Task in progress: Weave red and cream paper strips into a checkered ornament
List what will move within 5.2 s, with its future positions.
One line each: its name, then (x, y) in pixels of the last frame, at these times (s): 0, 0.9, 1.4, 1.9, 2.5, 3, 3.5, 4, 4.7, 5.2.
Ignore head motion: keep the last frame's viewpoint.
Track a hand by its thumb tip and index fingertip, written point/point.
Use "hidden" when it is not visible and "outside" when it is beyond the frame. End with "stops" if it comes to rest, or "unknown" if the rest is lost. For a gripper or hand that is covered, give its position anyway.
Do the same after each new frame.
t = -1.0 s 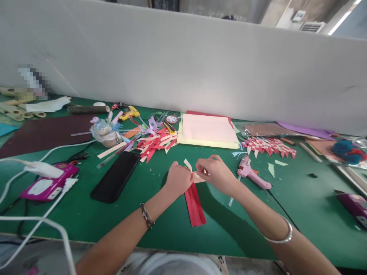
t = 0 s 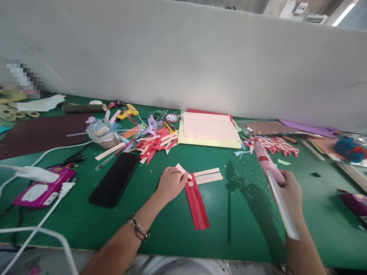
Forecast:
pink hot glue gun: (267, 163) (231, 176) (219, 176) (219, 175) (232, 173) (241, 173) (248, 173) (266, 171) (234, 172) (248, 174)
right hand: (266, 174)/(271, 174) (225, 186)/(236, 192) (221, 187)/(227, 188) (223, 185)/(227, 187) (235, 185)/(239, 187) (245, 185)/(249, 187) (251, 186)/(255, 187) (254, 180)/(266, 186) (231, 182)/(241, 185) unknown

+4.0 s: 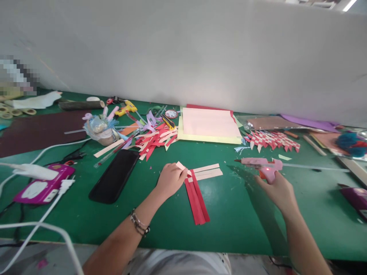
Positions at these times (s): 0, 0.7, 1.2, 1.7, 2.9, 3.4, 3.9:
pink hot glue gun: (265, 166) (233, 167) (249, 170) (266, 173) stops
right hand: (253, 175)/(265, 181) (230, 177)/(240, 180) unknown

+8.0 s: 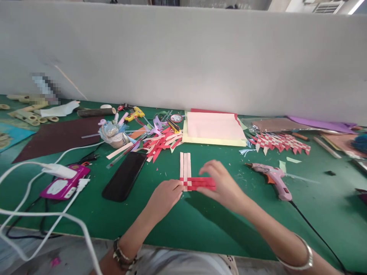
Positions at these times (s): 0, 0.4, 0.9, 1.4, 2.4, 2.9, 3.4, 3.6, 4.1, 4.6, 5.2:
pink hot glue gun: (274, 176) (274, 176) (274, 176) (274, 176) (274, 176) (274, 175) (273, 168) (238, 174) (217, 179) (213, 180) (213, 181)
left hand: (180, 192)/(185, 192) (180, 190)/(185, 192) (179, 192)/(187, 190) (187, 193)/(188, 190) (190, 185)/(188, 188) (184, 182)/(182, 188) (182, 177)/(174, 187) (181, 176)/(173, 185) (182, 176)/(175, 185) (182, 176)/(177, 186) (182, 177)/(177, 186)
right hand: (196, 190)/(197, 178) (189, 189)/(190, 182) (198, 189)/(197, 183) (203, 185)/(203, 188) (277, 186)/(275, 183) (271, 183)/(279, 183) (265, 183)/(274, 180) (233, 191)/(243, 181) (218, 192)/(225, 182) (216, 192)/(221, 183) (218, 193)/(220, 184)

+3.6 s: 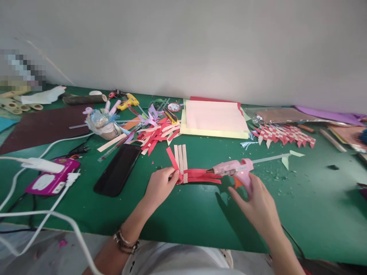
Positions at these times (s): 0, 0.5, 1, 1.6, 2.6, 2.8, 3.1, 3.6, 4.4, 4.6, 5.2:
pink hot glue gun: (238, 170) (215, 174) (211, 175) (211, 176) (230, 177) (234, 177) (243, 177) (255, 179) (279, 184) stops
left hand: (177, 171)/(168, 181) (178, 170)/(170, 181) (178, 170)/(173, 182) (179, 172)/(173, 182) (180, 172)/(176, 181) (181, 172)/(176, 181) (180, 171)/(176, 180) (180, 171)/(176, 180) (183, 178)/(183, 180) (183, 184)/(185, 182) (177, 189)/(185, 186)
right hand: (232, 186)/(243, 177) (216, 188)/(224, 177) (214, 188)/(220, 178) (216, 189)/(219, 179) (236, 190)/(238, 182) (241, 191)/(242, 184) (249, 191)/(250, 184) (259, 193)/(262, 186) (193, 177)/(194, 158) (190, 166)/(191, 160) (215, 177)/(211, 171)

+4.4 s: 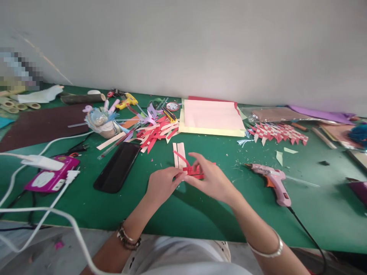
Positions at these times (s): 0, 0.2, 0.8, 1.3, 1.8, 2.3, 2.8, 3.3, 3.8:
left hand: (182, 174)/(181, 176) (182, 179)/(183, 178) (176, 184)/(184, 182) (175, 184)/(184, 181) (175, 183)/(183, 182) (175, 183)/(183, 182) (176, 183)/(183, 182) (177, 185)/(184, 183) (178, 181)/(182, 174)
right hand: (191, 172)/(192, 154) (189, 161)/(189, 156) (212, 172)/(209, 167) (214, 174)/(210, 175) (214, 174)/(212, 174) (198, 187)/(191, 178) (219, 185)/(214, 178) (208, 166)/(207, 168) (210, 163)/(209, 167)

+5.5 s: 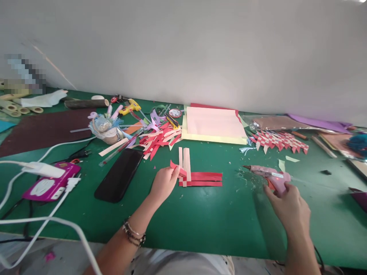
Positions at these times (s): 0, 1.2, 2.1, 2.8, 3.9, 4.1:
pink hot glue gun: (276, 177) (214, 170) (226, 171) (239, 173) (274, 171) (267, 173)
right hand: (264, 184)/(280, 183) (219, 182)/(220, 180) (230, 184)/(231, 183) (242, 186)/(243, 186) (262, 183)/(273, 189) (259, 172)/(266, 169)

